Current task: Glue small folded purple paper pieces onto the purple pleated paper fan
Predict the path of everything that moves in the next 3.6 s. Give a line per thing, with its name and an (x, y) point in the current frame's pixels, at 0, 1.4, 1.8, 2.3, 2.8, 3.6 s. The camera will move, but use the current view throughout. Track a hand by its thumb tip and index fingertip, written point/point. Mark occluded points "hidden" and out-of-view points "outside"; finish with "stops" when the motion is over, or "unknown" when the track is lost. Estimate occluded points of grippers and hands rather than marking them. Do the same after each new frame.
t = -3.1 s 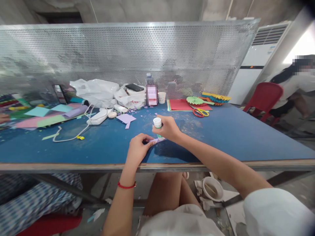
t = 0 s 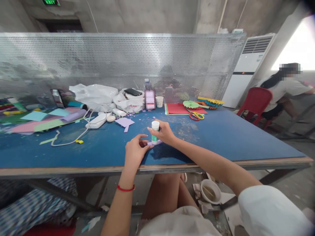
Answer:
white and green glue stick: (155, 131) (150, 133) (148, 132) (147, 132) (148, 131) (153, 131)
left hand: (152, 145)/(148, 137) (147, 146)/(140, 135) (147, 146)/(139, 136) (147, 146)/(139, 137) (148, 146)/(140, 138) (150, 145)/(142, 137)
right hand: (148, 128)/(156, 130) (142, 132)/(151, 132) (140, 134)/(150, 132) (139, 133)/(148, 131) (140, 131)/(149, 130) (147, 129)/(154, 130)

